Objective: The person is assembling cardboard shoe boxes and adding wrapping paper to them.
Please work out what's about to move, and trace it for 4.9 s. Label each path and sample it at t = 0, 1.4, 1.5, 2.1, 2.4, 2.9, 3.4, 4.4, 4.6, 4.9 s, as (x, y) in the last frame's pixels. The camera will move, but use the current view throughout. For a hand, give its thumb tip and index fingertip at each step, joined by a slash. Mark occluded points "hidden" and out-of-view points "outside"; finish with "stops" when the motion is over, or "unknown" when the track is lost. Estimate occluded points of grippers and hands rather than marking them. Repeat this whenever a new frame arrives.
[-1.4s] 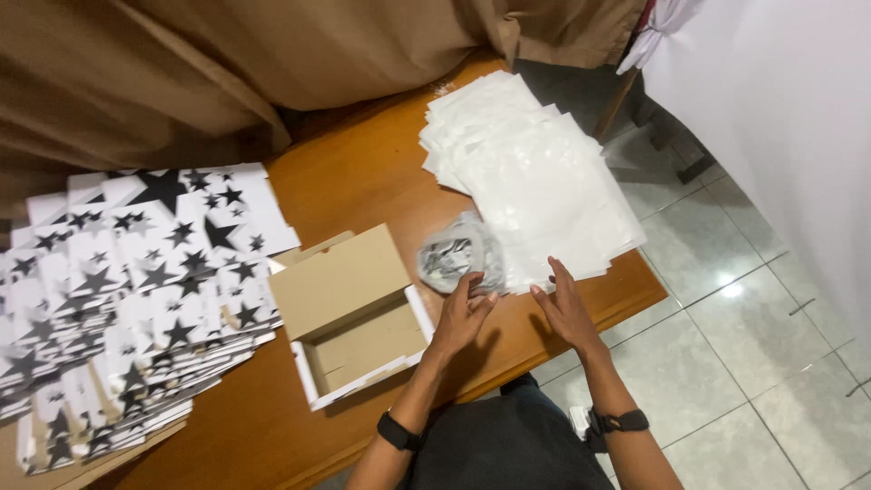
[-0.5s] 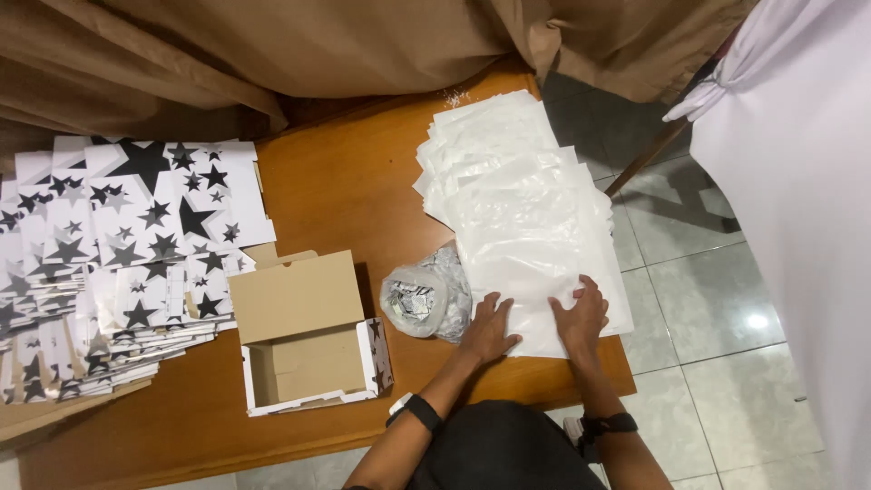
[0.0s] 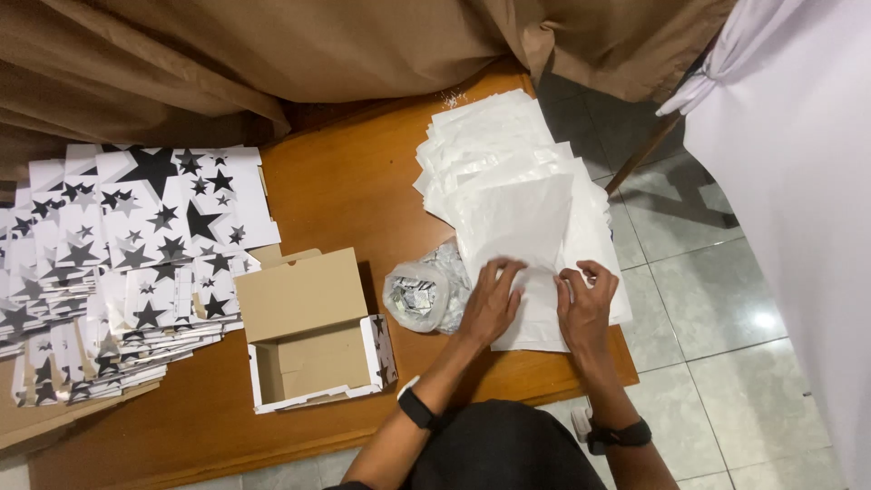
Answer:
white wrapping paper sheet: (520, 259) (281, 403) (274, 407) (258, 375) (283, 371) (299, 364) (268, 369) (328, 364) stops
left hand: (522, 297)/(525, 269) (205, 415)/(198, 413) (197, 420)/(190, 416) (162, 378)/(165, 371) (212, 372)/(211, 367) (237, 362)/(233, 358) (230, 372)/(228, 351) (294, 380)/(304, 342) (292, 384)/(301, 342) (300, 385)/(309, 339)
right hand: (560, 282)/(564, 275) (362, 412)/(346, 400) (353, 405)/(343, 393) (326, 337)/(336, 334) (337, 326)/(351, 324) (350, 324)/(365, 319) (299, 362)/(292, 338) (363, 363)/(345, 333) (370, 353)/(351, 329) (361, 375)/(345, 333)

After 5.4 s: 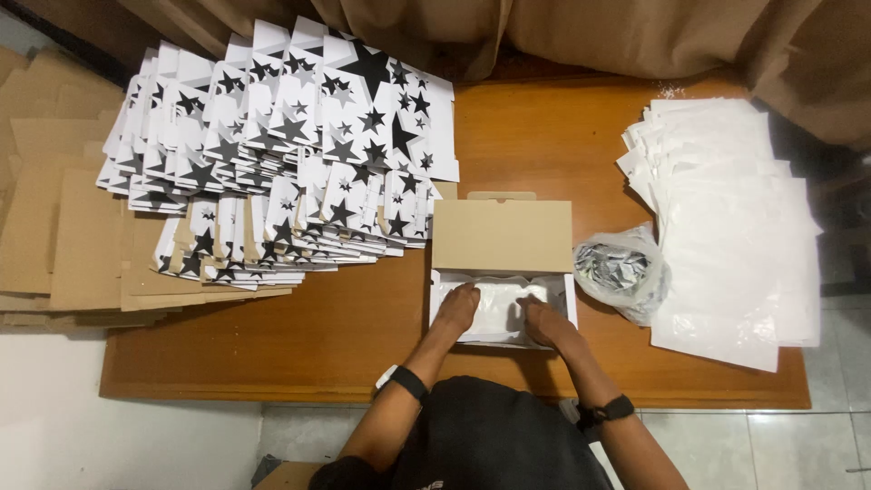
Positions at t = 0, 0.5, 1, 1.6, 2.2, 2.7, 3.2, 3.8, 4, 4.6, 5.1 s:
star-patterned shoe box: (502, 280) (502, 280) (502, 280) (502, 280) (502, 280) (497, 288) (503, 279) (502, 298) (502, 295) stops
small silica gel packet: hidden hidden (627, 272) (625, 269) (521, 303) (486, 307) (486, 307) hidden hidden hidden hidden
left hand: (462, 306)/(472, 293) (578, 289)/(576, 280) (629, 283)/(622, 268) (629, 274)/(626, 259) (516, 303)/(513, 302) (442, 277)/(436, 266) (438, 253)/(423, 243) (410, 270)/(422, 266) (432, 294)/(426, 282) (450, 321)/(431, 300) (476, 339)/(484, 324)
right hand: (530, 316)/(523, 304) (613, 302)/(611, 287) (654, 279)/(662, 259) (658, 267)/(655, 261) (535, 305)/(533, 297) (530, 294)/(537, 279) (563, 253)/(585, 240) (601, 268)/(573, 268) (583, 284)/(578, 276) (516, 344)/(530, 304) (514, 351)/(520, 309)

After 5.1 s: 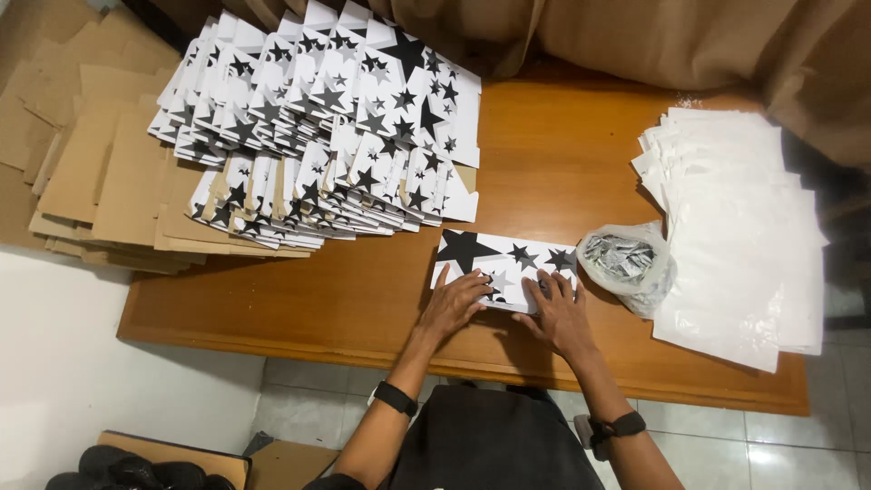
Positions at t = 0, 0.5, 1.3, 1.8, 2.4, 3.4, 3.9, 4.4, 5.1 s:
star-patterned shoe box: (505, 271) (505, 271) (506, 272) (506, 273) (507, 270) (505, 277) (389, 409) outside hidden
left hand: (482, 307)/(491, 293) (481, 298)/(490, 296) (477, 306)/(490, 300) (492, 314)/(489, 304) (495, 311)/(494, 299) (523, 333)/(495, 333) (467, 473)/(416, 485) outside unknown
right hand: (518, 320)/(527, 280) (527, 308)/(528, 282) (514, 319)/(502, 305) (512, 318)/(500, 306) (514, 307)/(515, 286) (561, 308)/(554, 278) (481, 397)/(464, 375) outside unknown

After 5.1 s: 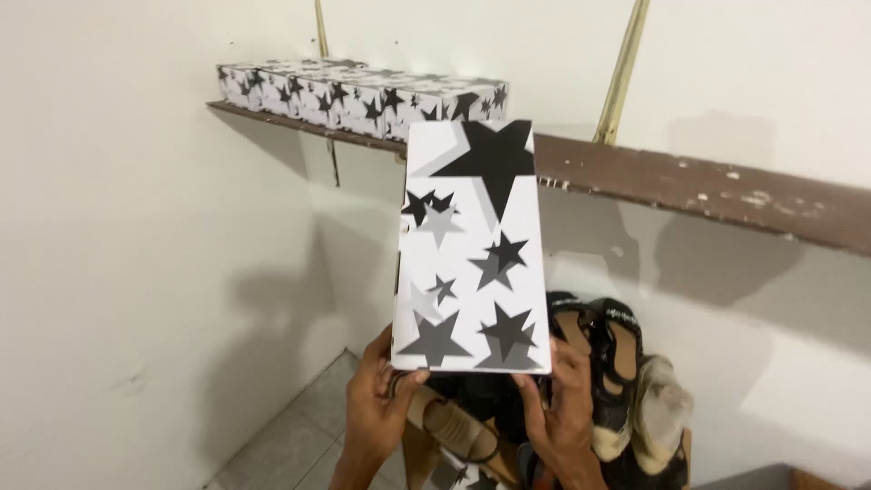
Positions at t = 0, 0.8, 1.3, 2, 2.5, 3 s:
star-patterned shoe box: (471, 248) (443, 90) (404, 76) (391, 77) stops
left hand: (424, 365)/(398, 322) (400, 165)/(391, 133) (378, 116)/(371, 90) (379, 130)/(376, 104) (361, 165)/(359, 137) (439, 362)/(458, 348)
right hand: (524, 373)/(543, 342) (477, 171)/(501, 135) (435, 115)/(454, 79) (410, 134)/(420, 104) (390, 175)/(406, 142) (481, 375)/(510, 353)

